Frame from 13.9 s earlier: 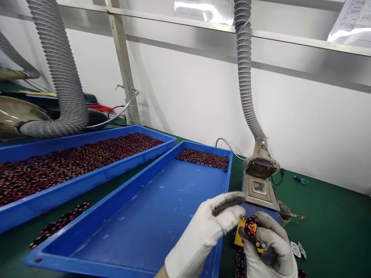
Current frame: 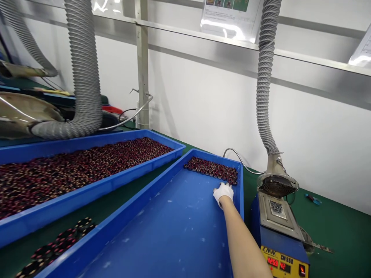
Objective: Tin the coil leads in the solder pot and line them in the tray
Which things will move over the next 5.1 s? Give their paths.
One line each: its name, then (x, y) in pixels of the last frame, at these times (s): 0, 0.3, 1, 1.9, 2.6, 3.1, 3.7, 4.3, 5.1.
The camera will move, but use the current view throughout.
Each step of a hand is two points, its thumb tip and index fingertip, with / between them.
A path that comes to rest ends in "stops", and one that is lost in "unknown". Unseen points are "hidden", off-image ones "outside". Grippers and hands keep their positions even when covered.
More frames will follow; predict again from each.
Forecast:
black ring coil with red copper windings: hidden hidden hidden (309, 250) (296, 248) (297, 256) (287, 248) stops
right hand: (216, 188)/(220, 184) (218, 193)/(217, 189) outside (318, 262)/(303, 227) (307, 246)/(289, 230) (303, 240)/(297, 243) (290, 248)/(281, 232) (295, 253)/(280, 236) (301, 248)/(283, 235)

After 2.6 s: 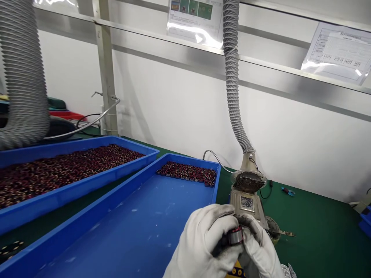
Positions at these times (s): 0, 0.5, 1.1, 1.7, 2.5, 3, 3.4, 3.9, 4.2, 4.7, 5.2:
black ring coil with red copper windings: (235, 236) (237, 243) (230, 237) (230, 236) (231, 235) (230, 243) (223, 250) (228, 244) (224, 246) (229, 244) (230, 245)
left hand: (229, 237)/(237, 226) (227, 242)/(236, 233) (221, 243)/(236, 227) (226, 239)/(232, 235) (222, 255)/(231, 220) (203, 231)/(210, 219) (210, 234)/(215, 231) (216, 248)/(226, 241) (213, 245)/(221, 248) (215, 247)/(226, 241) (233, 231)/(236, 221)
right hand: (244, 232)/(236, 221) (245, 228)/(243, 232) (231, 237)/(230, 224) (231, 240)/(225, 227) (240, 235)/(229, 226) (237, 240)/(228, 230) (232, 246)/(224, 237) (233, 248)/(227, 227) (230, 250)/(224, 230) (232, 244)/(227, 228) (222, 247)/(225, 253)

